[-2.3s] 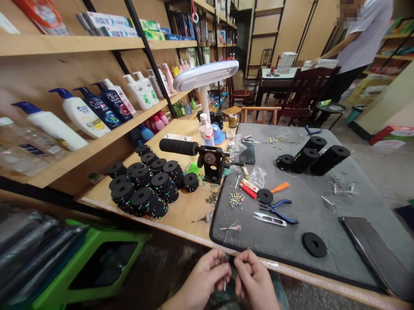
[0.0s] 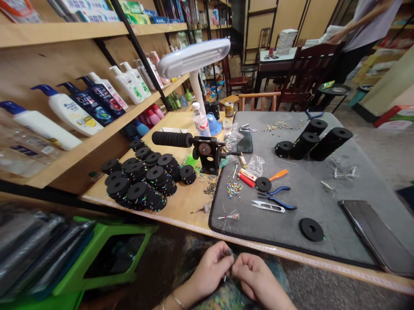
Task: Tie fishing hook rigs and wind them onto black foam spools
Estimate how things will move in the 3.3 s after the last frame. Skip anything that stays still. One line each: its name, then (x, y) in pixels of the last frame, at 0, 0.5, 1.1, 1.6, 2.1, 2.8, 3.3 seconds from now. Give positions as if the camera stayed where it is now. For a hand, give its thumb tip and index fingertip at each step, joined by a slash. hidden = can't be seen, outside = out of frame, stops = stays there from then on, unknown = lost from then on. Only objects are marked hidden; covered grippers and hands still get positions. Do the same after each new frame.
thin fishing line rig with small silver piece: (228, 271) (232, 268) (232, 266) (233, 261) (235, 260) stops
left hand: (236, 257)/(230, 260) (233, 260)/(232, 259) (231, 260)/(231, 260) (231, 263)/(231, 265) (233, 263)/(232, 263) (233, 267)/(233, 265) (233, 263)/(234, 263)
right hand: (231, 263)/(238, 273) (231, 262)/(237, 274) (232, 263)/(237, 274) (234, 254)/(238, 263) (241, 248)/(243, 259) stops

